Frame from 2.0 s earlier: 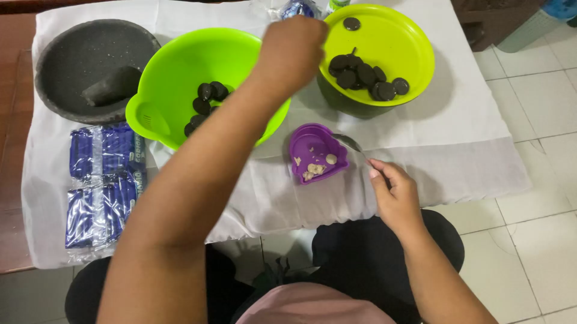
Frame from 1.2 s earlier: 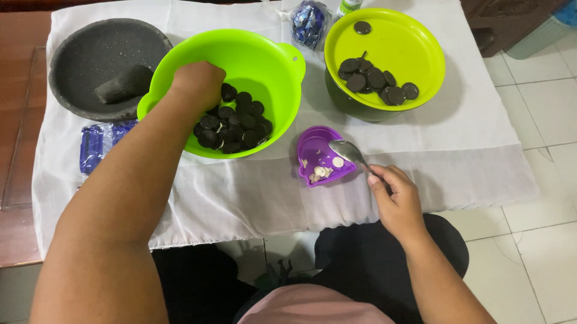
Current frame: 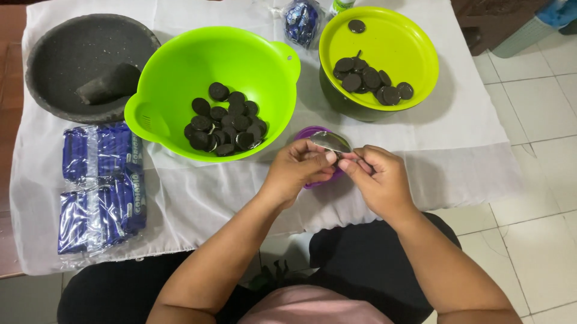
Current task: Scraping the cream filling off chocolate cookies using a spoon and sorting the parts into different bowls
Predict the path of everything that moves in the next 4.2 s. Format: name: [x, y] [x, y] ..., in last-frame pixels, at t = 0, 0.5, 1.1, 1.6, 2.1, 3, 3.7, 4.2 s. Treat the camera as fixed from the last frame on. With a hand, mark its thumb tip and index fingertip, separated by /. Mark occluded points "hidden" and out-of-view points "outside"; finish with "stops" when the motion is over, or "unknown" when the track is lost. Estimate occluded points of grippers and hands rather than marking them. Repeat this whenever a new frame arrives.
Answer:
metal spoon: [343, 148] [360, 132] [346, 141] [349, 141] [358, 134] [407, 108] [352, 124] [341, 159]
chocolate sandwich cookie: [335, 157] [336, 150] [338, 166] [345, 168] [351, 164] [372, 143] [331, 160] [317, 147]
chocolate cookie half: hidden [329, 154] [315, 139] [326, 141] [326, 137] hidden hidden hidden
left hand: [331, 158]/[324, 154] [328, 160]/[328, 147] [321, 150]/[310, 128] [334, 152]/[317, 130] [334, 148]/[318, 128] [348, 122]/[353, 104] [335, 177]/[330, 146] [325, 162]/[312, 136]
right hand: [343, 163]/[344, 160] [350, 155]/[349, 150] [352, 170]/[349, 168] [360, 172]/[359, 167] [364, 168]/[362, 163] [382, 146]/[383, 142] [340, 157]/[338, 159] [360, 179]/[346, 184]

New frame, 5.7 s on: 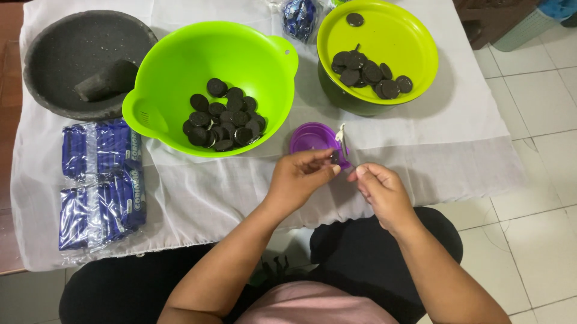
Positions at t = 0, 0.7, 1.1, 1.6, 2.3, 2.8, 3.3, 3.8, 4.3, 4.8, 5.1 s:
metal spoon: [345, 148] [339, 165] [354, 153] [366, 148] [357, 145] [351, 148] [350, 147] [369, 132] [336, 151] [371, 132] [365, 133]
chocolate sandwich cookie: [334, 157] [327, 153] [317, 159] [321, 155] [342, 104] [359, 63] stops
chocolate sandwich cookie: [215, 86] [215, 86] [215, 86] [215, 86] [215, 86] [248, 104] [284, 122] [323, 143] [328, 156] [338, 144] [341, 149]
left hand: [338, 174]/[332, 153] [333, 168]/[325, 146] [316, 169]/[319, 149] [324, 170]/[321, 148] [356, 69]/[364, 56] [215, 83]/[216, 77] [213, 93]/[213, 87] [327, 158]/[325, 136] [332, 160]/[328, 146] [328, 158]/[324, 136] [322, 153]/[314, 128]
right hand: [361, 169]/[350, 179] [361, 179]/[353, 186] [376, 167]/[369, 156] [381, 167]/[373, 157] [374, 167]/[365, 161] [370, 170]/[361, 163] [369, 169]/[361, 164] [353, 159]/[351, 145] [334, 168]/[336, 159] [351, 150]/[351, 146] [352, 151]/[352, 148]

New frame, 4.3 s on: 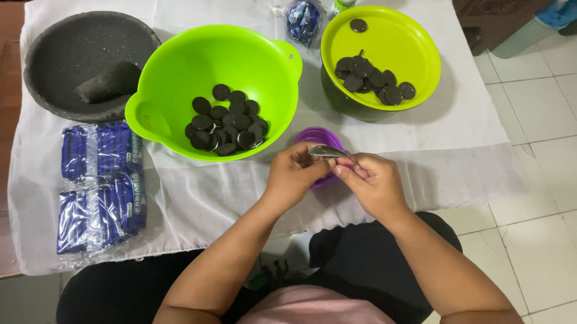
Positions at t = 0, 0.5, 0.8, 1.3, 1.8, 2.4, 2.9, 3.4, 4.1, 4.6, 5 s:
metal spoon: [338, 154] [373, 136] [367, 137] [348, 144] [350, 145] [351, 144] [361, 139] [374, 131] [425, 103] [366, 129] [358, 149]
chocolate sandwich cookie: [330, 159] [340, 147] [343, 153] [343, 161] [343, 162] [344, 161] [351, 155] [357, 152] [387, 132] [340, 167] [323, 148]
chocolate cookie half: hidden [327, 151] [320, 144] [322, 136] [329, 141] [330, 142] [344, 164] [353, 169] hidden hidden hidden
left hand: [334, 164]/[330, 149] [330, 161]/[326, 139] [324, 156]/[316, 131] [331, 150]/[316, 126] [338, 158]/[322, 132] [337, 157]/[322, 129] [342, 176]/[334, 134] [351, 183]/[346, 136] [368, 119]/[375, 95] [334, 177]/[340, 156] [331, 165]/[317, 134]
right hand: [336, 172]/[337, 162] [353, 153]/[353, 149] [354, 155]/[354, 152] [356, 164]/[356, 162] [356, 166]/[354, 163] [357, 165]/[354, 165] [360, 161]/[357, 158] [368, 157]/[367, 155] [393, 136]/[393, 137] [347, 166]/[351, 165] [370, 166]/[356, 168]

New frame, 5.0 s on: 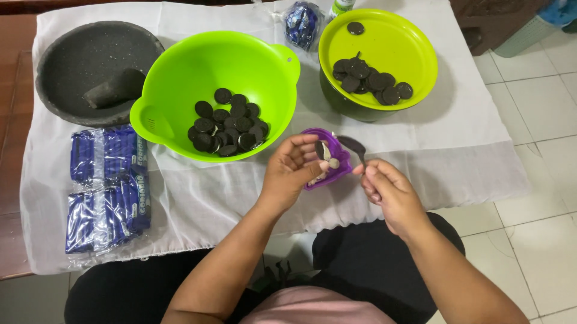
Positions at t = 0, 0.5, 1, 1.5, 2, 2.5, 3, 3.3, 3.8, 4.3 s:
metal spoon: [358, 150] [338, 160] [343, 160] [343, 159] [349, 153] [339, 171] [354, 160] [358, 159] [369, 153] [368, 155]
chocolate sandwich cookie: [322, 150] [315, 146] [318, 146] [321, 146] [340, 162] [327, 156] [320, 167] [317, 166] [358, 106] hidden
left hand: [331, 167]/[316, 136] [330, 160]/[309, 138] [332, 162]/[312, 139] [336, 165]/[317, 138] [343, 177]/[336, 155] [328, 166]/[322, 146] [321, 178]/[320, 159] [319, 176]/[317, 157] [361, 121]/[358, 102] [385, 100]/[385, 81]
right hand: [369, 168]/[356, 169] [358, 183]/[347, 181] [359, 179]/[350, 178] [359, 179]/[349, 177] [362, 172]/[356, 181] [360, 189]/[354, 194] [376, 173]/[371, 164] [378, 173]/[374, 165] stops

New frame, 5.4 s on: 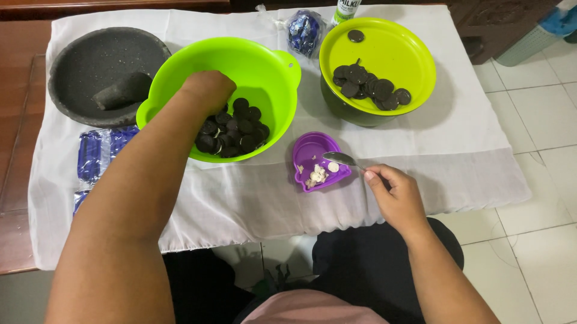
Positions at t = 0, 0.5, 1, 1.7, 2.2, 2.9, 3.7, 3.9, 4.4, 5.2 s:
metal spoon: [350, 162] [369, 144] [344, 157] [340, 159] [361, 142] [361, 139] [364, 137] stops
chocolate sandwich cookie: hidden [316, 127] [328, 157] [331, 163] [333, 155] [321, 149] [314, 145] [310, 140] stops
chocolate cookie half: hidden hidden hidden hidden [336, 154] [334, 156] [327, 149] [323, 143] [324, 141] [326, 138]
left hand: [217, 96]/[220, 97] [310, 132]/[308, 111] [329, 167]/[325, 149] [328, 171]/[323, 152] [321, 161]/[326, 152] [311, 150]/[316, 149] [307, 148]/[312, 146] [301, 140]/[310, 142] [303, 141]/[311, 140] [304, 142]/[307, 137]
right hand: [367, 174]/[364, 171] [360, 167]/[356, 161] [337, 167]/[341, 164] [342, 163]/[338, 163] [347, 158]/[345, 156] [343, 159]/[344, 157] [375, 147]/[375, 147] [378, 151]/[384, 150] [376, 154]/[381, 153] [379, 152]/[378, 154]

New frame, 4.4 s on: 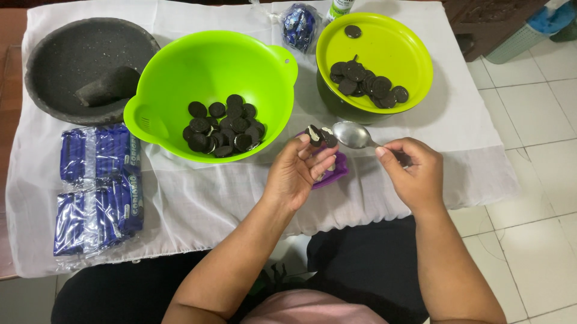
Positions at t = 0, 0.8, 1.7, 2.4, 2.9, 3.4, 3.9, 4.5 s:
metal spoon: [365, 140] [367, 138] [366, 138] [363, 143] [366, 141] [361, 118] [420, 41] [343, 120]
chocolate sandwich cookie: [314, 134] [313, 133] [315, 135] [319, 137] [314, 135] [331, 138] [325, 136] [323, 144]
chocolate cookie half: [328, 138] [330, 134] [329, 135] [330, 139] [326, 136] [342, 140] [402, 72] [398, 74]
left hand: [306, 138]/[313, 136] [306, 138]/[308, 133] [308, 141]/[311, 133] [314, 143]/[318, 134] [308, 141]/[312, 133] [328, 141]/[330, 135] [318, 139]/[323, 133] [316, 148]/[320, 140]
right hand: [378, 150]/[383, 150] [381, 148]/[381, 151] [381, 149]/[379, 154] [378, 153]/[376, 157] [380, 151]/[379, 155] [348, 146]/[352, 143] [410, 77]/[412, 78] [335, 152]/[334, 142]

